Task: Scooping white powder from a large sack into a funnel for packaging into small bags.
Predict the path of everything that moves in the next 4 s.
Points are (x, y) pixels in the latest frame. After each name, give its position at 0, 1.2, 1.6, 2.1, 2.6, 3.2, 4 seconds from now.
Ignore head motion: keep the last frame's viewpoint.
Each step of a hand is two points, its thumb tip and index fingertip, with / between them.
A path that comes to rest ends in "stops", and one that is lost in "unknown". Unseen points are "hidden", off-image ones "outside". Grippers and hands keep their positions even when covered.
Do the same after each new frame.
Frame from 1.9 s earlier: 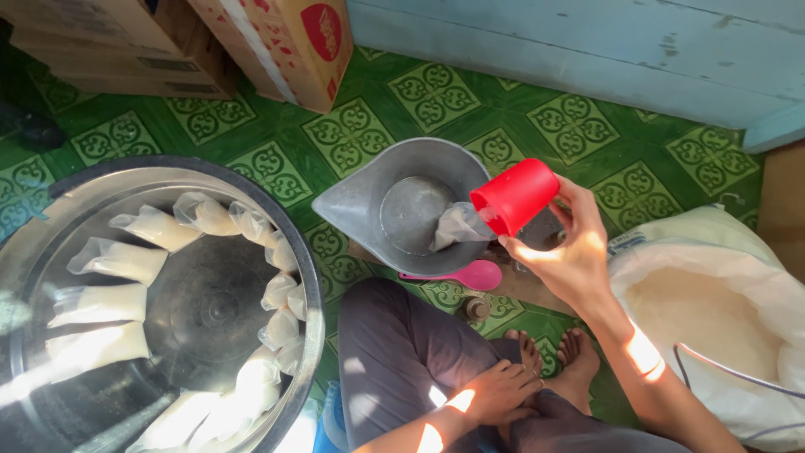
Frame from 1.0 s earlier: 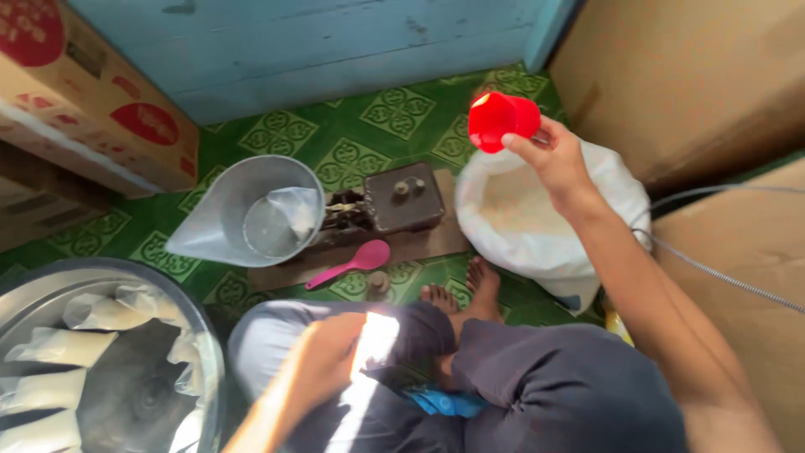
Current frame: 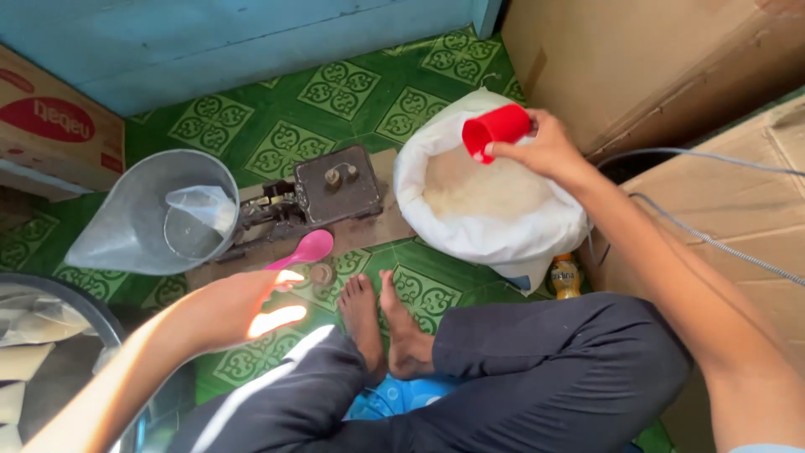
red plastic cup: (497, 131) (458, 179) (486, 164) (438, 148) (263, 145) (153, 159) (197, 147)
left hand: (298, 314)/(296, 282) (403, 289)/(403, 279) (398, 289)/(398, 276) (385, 292)/(378, 285) (365, 299)/(363, 292) (352, 304)/(351, 288) (352, 301)/(353, 286)
right hand: (486, 152)/(518, 119) (452, 196)/(475, 175) (486, 182)/(507, 162) (440, 171)/(458, 142) (275, 179)/(280, 122) (184, 197)/(153, 125) (215, 176)/(210, 123)

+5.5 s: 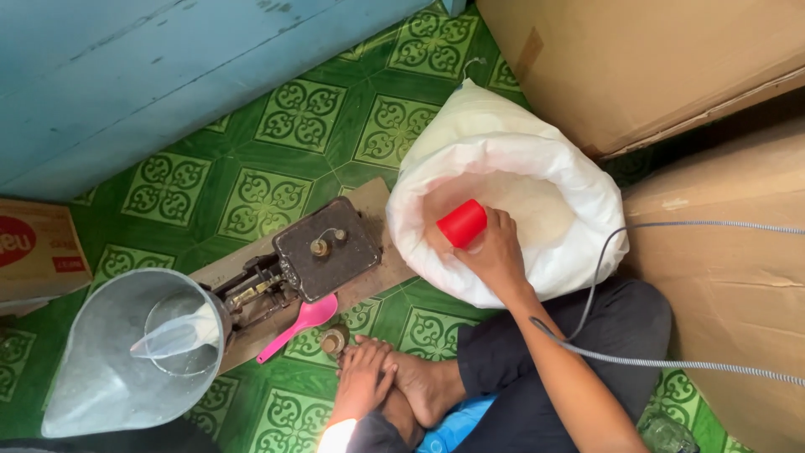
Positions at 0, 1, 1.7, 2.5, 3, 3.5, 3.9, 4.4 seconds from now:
red plastic cup: (462, 224) (404, 229) (107, 347) (134, 316) (403, 233) (465, 217) (456, 224) (483, 204)
left hand: (394, 368)/(390, 345) (386, 374)/(381, 352) (366, 394)/(363, 370) (365, 394)/(363, 370) (381, 384)/(379, 356) (392, 371)/(387, 347) stops
right hand: (454, 253)/(479, 206) (412, 261)/(427, 216) (149, 386)/(100, 315) (170, 356)/(144, 281) (408, 265)/(427, 219) (459, 245)/(483, 203) (455, 248)/(470, 219) (486, 235)/(508, 197)

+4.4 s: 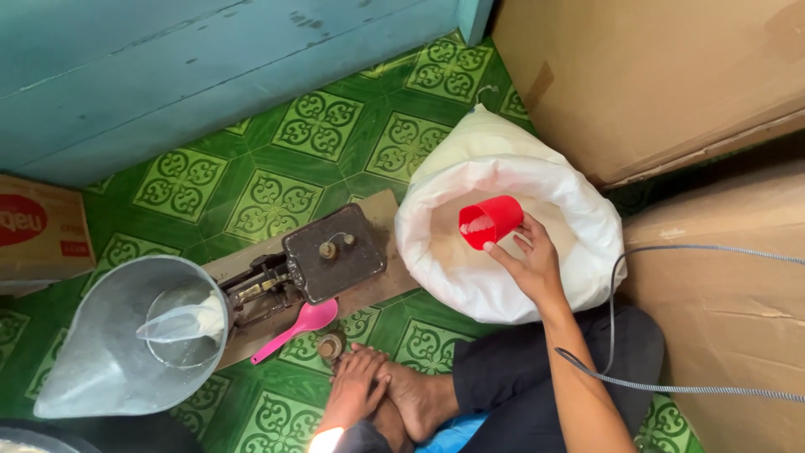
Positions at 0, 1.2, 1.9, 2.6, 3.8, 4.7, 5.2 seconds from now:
red plastic cup: (491, 220) (125, 323) (87, 340) (235, 267) (458, 239) (462, 225) (284, 275)
left hand: (388, 379)/(384, 355) (365, 398)/(363, 371) (356, 400)/(357, 375) (368, 394)/(368, 366) (382, 384)/(383, 355) (376, 389)/(379, 359) (369, 396)/(371, 364)
right hand: (492, 251)/(515, 216) (164, 362)/(121, 291) (139, 366)/(72, 309) (256, 301)/(256, 240) (450, 265)/(477, 226) (464, 252)/(483, 219) (300, 311)/(303, 255)

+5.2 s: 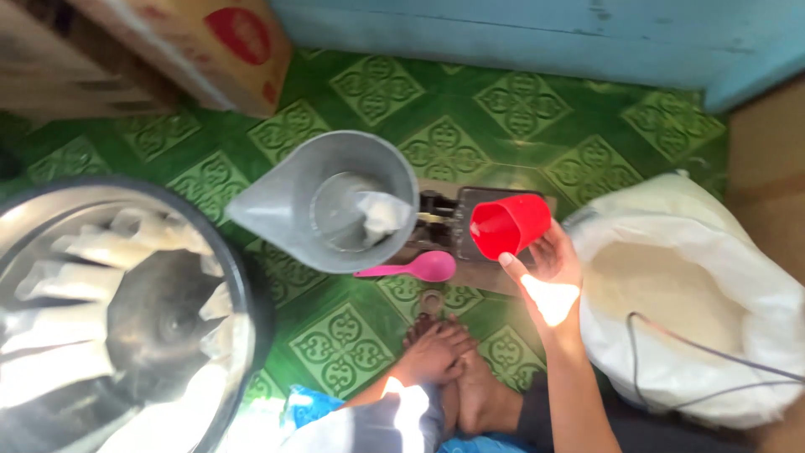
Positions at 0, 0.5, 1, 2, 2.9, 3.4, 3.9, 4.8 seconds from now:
red plastic cup: (509, 225) (403, 182) (381, 178) (650, 277) (632, 287) (670, 295) (527, 240) (379, 180)
left hand: (459, 366)/(475, 341) (456, 363)/(468, 343) (452, 359)/(466, 340) (465, 365)/(480, 343) (477, 360)/(490, 338) (473, 362)/(487, 340) (457, 364)/(473, 340) (450, 357)/(464, 340)
right hand: (507, 264)/(536, 219) (402, 230)/(427, 156) (389, 223)/(404, 149) (634, 305)/(682, 287) (615, 308)/(647, 290) (661, 321)/(697, 303) (521, 276)/(551, 234) (391, 227)/(401, 153)

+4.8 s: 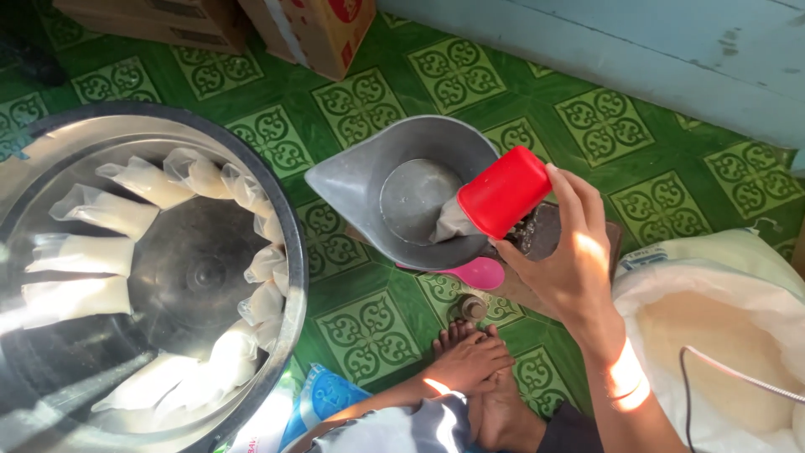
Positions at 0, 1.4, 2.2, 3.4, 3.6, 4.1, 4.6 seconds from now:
red plastic cup: (506, 191) (680, 340) (634, 324) (693, 333) (679, 324) (557, 261) (523, 192)
left hand: (496, 376)/(513, 360) (515, 384)/(534, 365) (509, 381)/(528, 361) (485, 391)/(507, 374) (500, 379)/(521, 360) (486, 381)/(510, 361) (488, 378)/(509, 360)
right hand: (502, 243)/(548, 170) (701, 373)/(777, 369) (665, 360)/(722, 347) (732, 375)/(768, 365) (719, 364)/(748, 349) (576, 312)/(614, 269) (515, 250)/(573, 176)

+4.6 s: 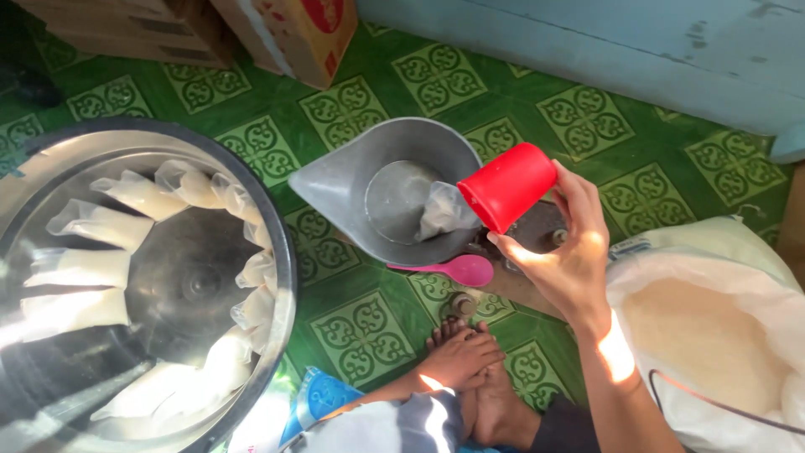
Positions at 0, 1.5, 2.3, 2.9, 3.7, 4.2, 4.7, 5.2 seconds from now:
red plastic cup: (508, 186) (702, 297) (662, 317) (658, 312) stops
small clear bag of white powder: (445, 211) (445, 211) (445, 211) (445, 211) (425, 215) (558, 275) (625, 347) (640, 360)
left hand: (483, 374)/(503, 354) (477, 374)/(501, 352) (488, 379)/(505, 358) (487, 365)/(495, 353) (488, 360)/(496, 344) (513, 276)/(540, 281) (573, 320)/(606, 304) (624, 298)/(638, 296)
right hand: (495, 239)/(547, 163) (727, 338)/(799, 336) (727, 366)/(710, 371) (544, 259)/(540, 281) (434, 193)/(430, 182) (608, 267)/(615, 251) (784, 406)/outside outside

